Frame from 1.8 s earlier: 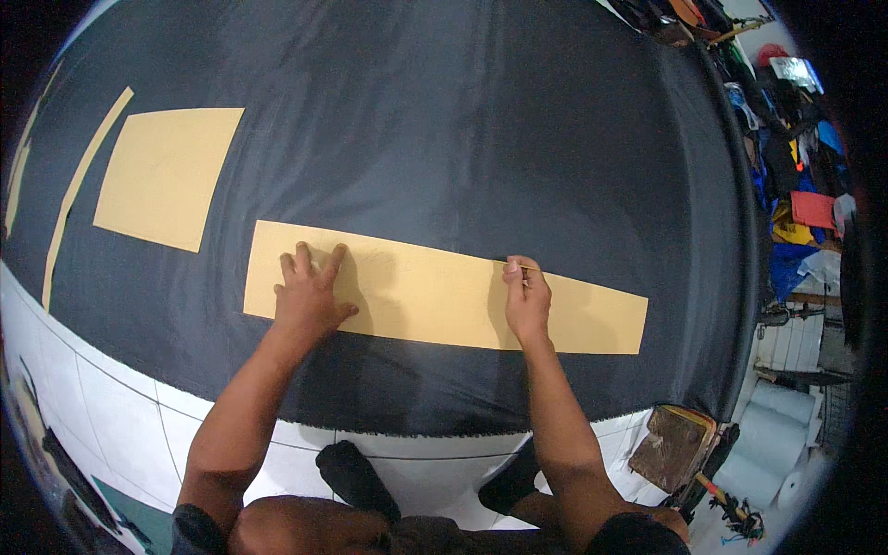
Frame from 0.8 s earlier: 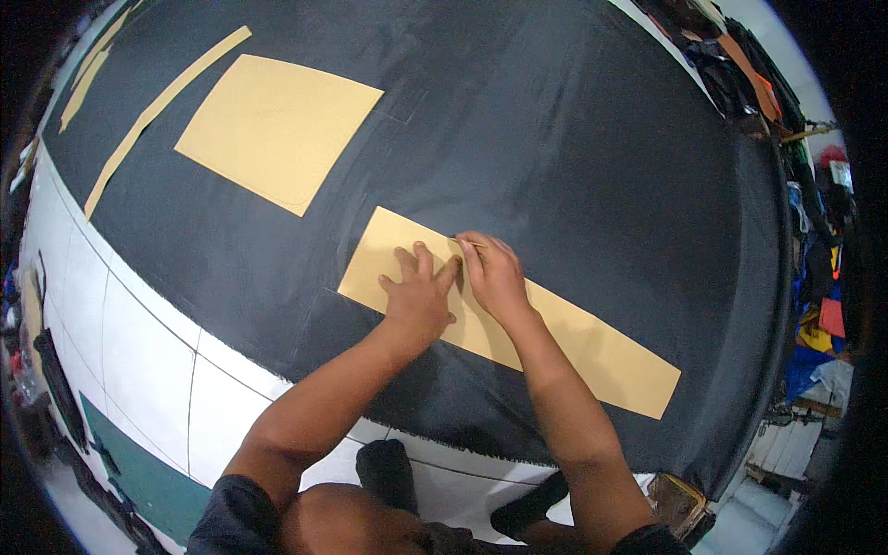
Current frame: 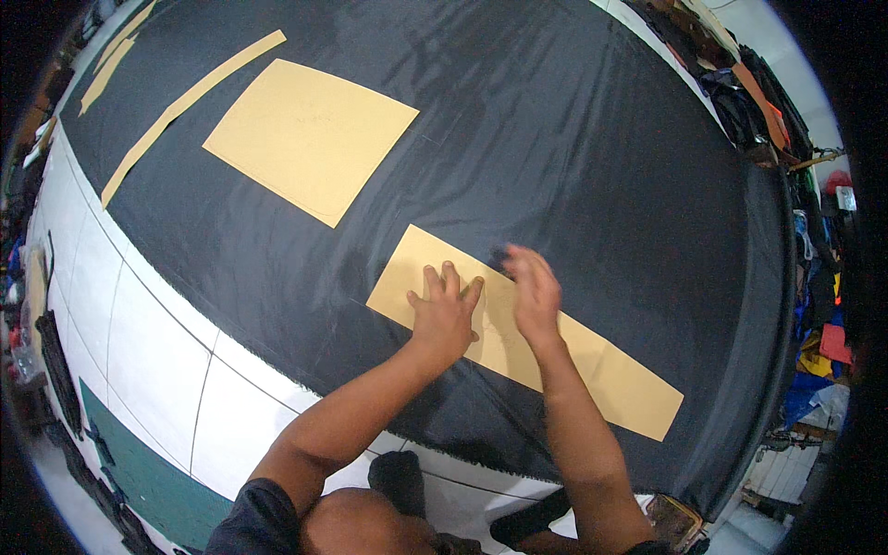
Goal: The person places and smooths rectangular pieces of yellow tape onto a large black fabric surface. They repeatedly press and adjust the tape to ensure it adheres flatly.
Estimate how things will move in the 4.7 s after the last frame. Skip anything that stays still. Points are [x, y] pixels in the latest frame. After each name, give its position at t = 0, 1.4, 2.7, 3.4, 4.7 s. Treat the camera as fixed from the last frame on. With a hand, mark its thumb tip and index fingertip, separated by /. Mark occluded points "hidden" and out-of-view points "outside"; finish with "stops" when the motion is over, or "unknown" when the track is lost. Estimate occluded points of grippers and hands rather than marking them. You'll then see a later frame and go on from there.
long tapered yellow pattern piece: [541, 343] [541, 343] [541, 343] [563, 275] [576, 278]
thin marking pen: [511, 255] [506, 284] [474, 253] [594, 319] [672, 399]
left hand: [474, 337]/[467, 280] [455, 328]/[438, 274] [452, 329]/[436, 276] [419, 336]/[409, 300] [578, 334]/[585, 300]
right hand: [519, 261]/[510, 251] [516, 285]/[505, 281] [482, 252]/[480, 250] [591, 324]/[608, 307] [665, 401]/[669, 397]

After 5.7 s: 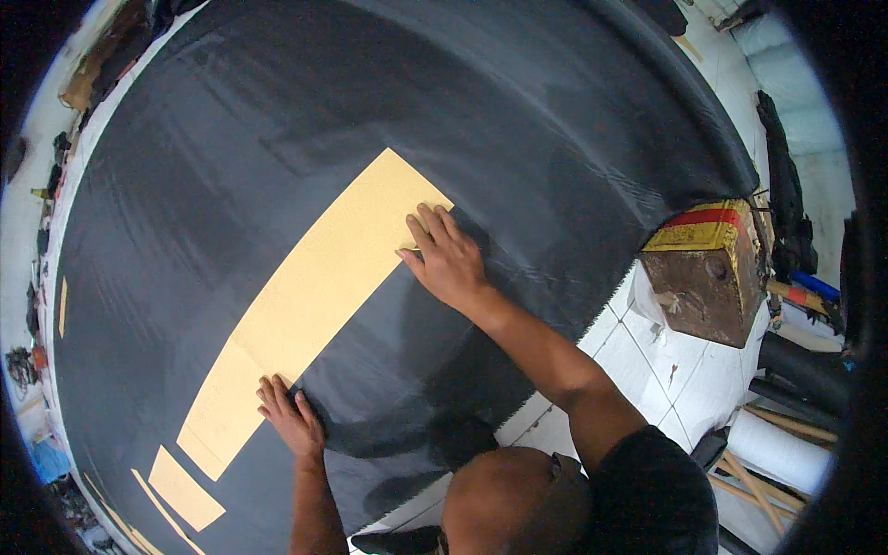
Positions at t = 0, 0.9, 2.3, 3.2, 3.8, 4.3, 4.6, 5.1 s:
long tapered yellow pattern piece: [264, 337] [253, 367] [263, 365] [247, 373] [266, 347] stops
thin marking pen: [411, 250] [426, 241] [442, 227] [428, 239] [418, 247] [415, 247] [416, 246] [456, 221]
right hand: [401, 252]/[412, 217] [419, 242]/[426, 208] [433, 226]/[437, 195] [440, 234]/[440, 200] [411, 250]/[419, 217] [407, 251]/[416, 218] [409, 250]/[418, 218] [409, 259]/[419, 221]

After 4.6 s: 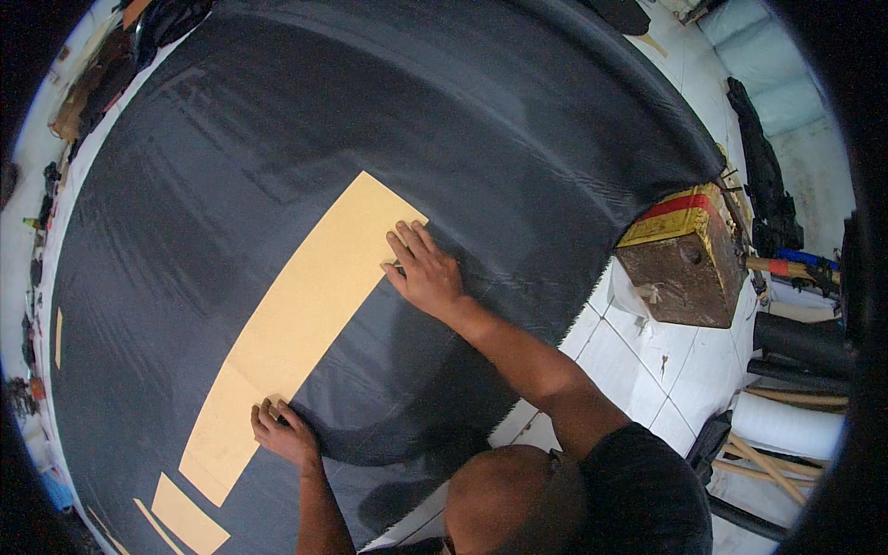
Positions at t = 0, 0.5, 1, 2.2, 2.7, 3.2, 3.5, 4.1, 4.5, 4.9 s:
thin marking pen: [393, 262] [429, 234] [468, 205] [408, 201] [375, 172] [375, 172] [376, 167] [376, 159] [364, 170] [353, 179]
left hand: [277, 404]/[262, 401] [397, 230]/[383, 213] [410, 239]/[392, 222] [407, 242]/[382, 200] [410, 242]/[384, 200] [411, 241]/[386, 199] [410, 242]/[384, 200] [414, 241]/[383, 202] [416, 239]/[391, 203] [422, 234]/[394, 208]
right hand: [386, 266]/[392, 235] [387, 275]/[394, 238] [468, 199]/[460, 201] [411, 203]/[407, 196] [375, 174]/[372, 170] [376, 174]/[373, 171] [423, 212]/[419, 208] [368, 161]/[371, 159] [356, 176]/[360, 174] [340, 193]/[344, 189]

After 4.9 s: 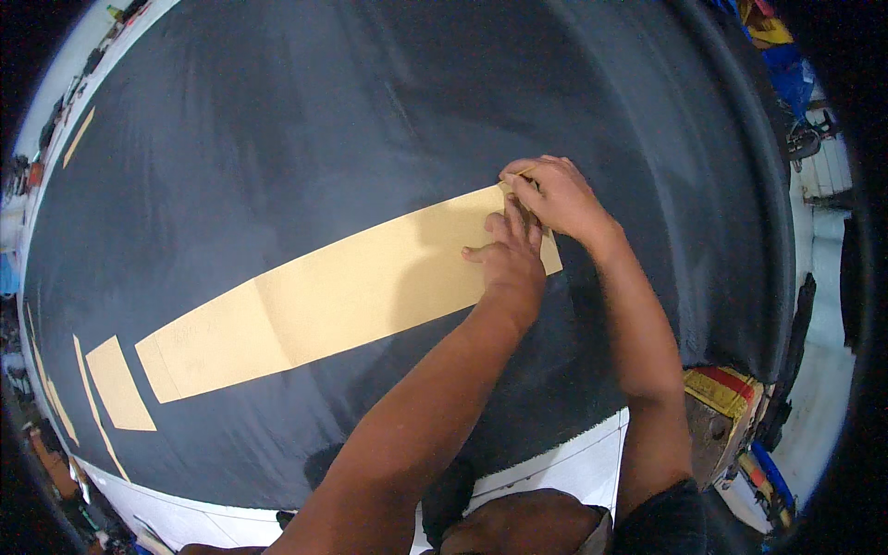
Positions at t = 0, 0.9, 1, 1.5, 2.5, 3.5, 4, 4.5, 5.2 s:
thin marking pen: [516, 176] [550, 238] [550, 236] [547, 232] [470, 186] [282, 255] [265, 266] [391, 278] hidden
left hand: [535, 267]/[523, 223] [524, 266]/[508, 221] [510, 272]/[493, 228] [320, 332]/[287, 297] [326, 338]/[305, 284] [334, 331]/[314, 282] [334, 326]/[314, 287] [341, 326]/[316, 275] [128, 494]/[122, 491]
right hand: [497, 182]/[496, 177] [543, 247]/[536, 216] [543, 247]/[535, 215] [541, 244]/[536, 213] [459, 189]/[465, 189] [272, 267]/[281, 256] [254, 280]/[264, 270] [378, 275]/[368, 257] [548, 395]/[555, 381]

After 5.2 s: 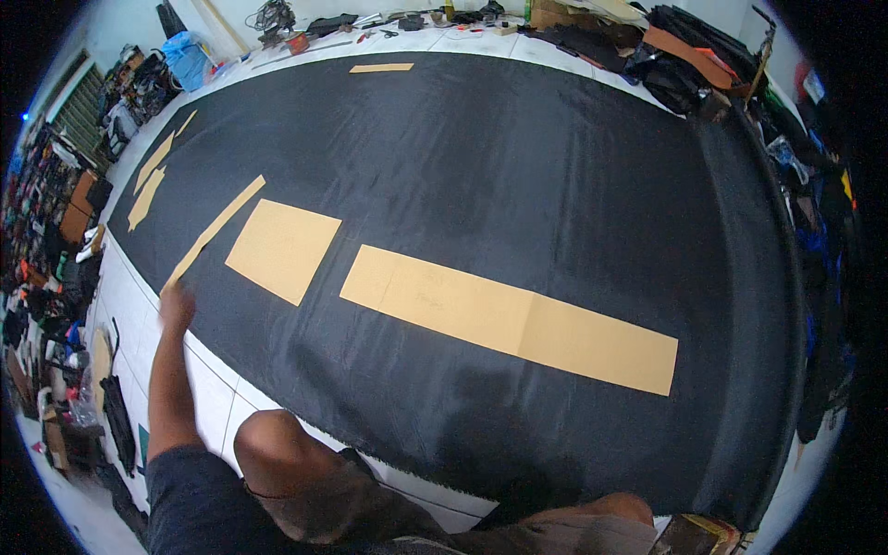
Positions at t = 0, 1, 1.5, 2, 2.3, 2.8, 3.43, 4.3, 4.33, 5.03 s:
long tapered yellow pattern piece: [495, 314] [495, 314] [495, 314] [495, 314] [495, 314] [484, 329] [479, 320] stops
thin marking pen: hidden [356, 217] [570, 325] [608, 250] [634, 300] hidden hidden hidden hidden hidden
left hand: [167, 303]/[162, 295] [300, 533]/[290, 547] [219, 487]/[198, 475] [264, 292]/[253, 274] [373, 287]/[354, 270] [386, 294]/[362, 270] [391, 295]/[371, 271] stops
right hand: [598, 482]/[601, 480] [353, 236]/[364, 224] [570, 318]/[566, 308] [611, 256]/[613, 252] [625, 305]/[633, 300] [507, 346]/[531, 329] [516, 348]/[540, 333] stops

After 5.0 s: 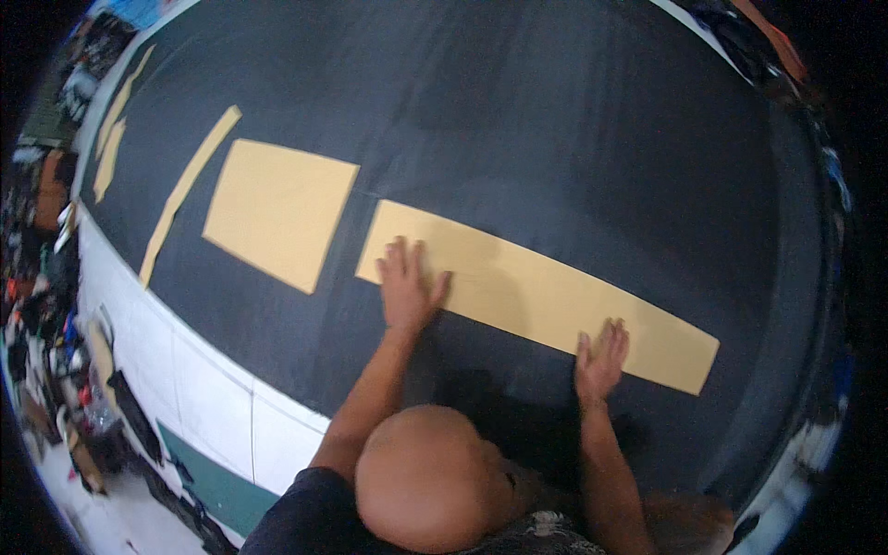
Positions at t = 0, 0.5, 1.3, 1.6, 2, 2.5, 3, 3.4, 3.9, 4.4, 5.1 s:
thin marking pen: hidden hidden hidden hidden hidden hidden hidden hidden [603, 285] [591, 279] [558, 265]
right hand: [587, 339]/[613, 322] [581, 339]/[607, 321] [575, 338]/[603, 321] [577, 338]/[605, 321] [578, 340]/[605, 322] [584, 338]/[609, 321] [587, 337]/[612, 319] [585, 337]/[612, 320] [602, 287]/[597, 288] [596, 280]/[593, 278] [560, 270]/[562, 266]

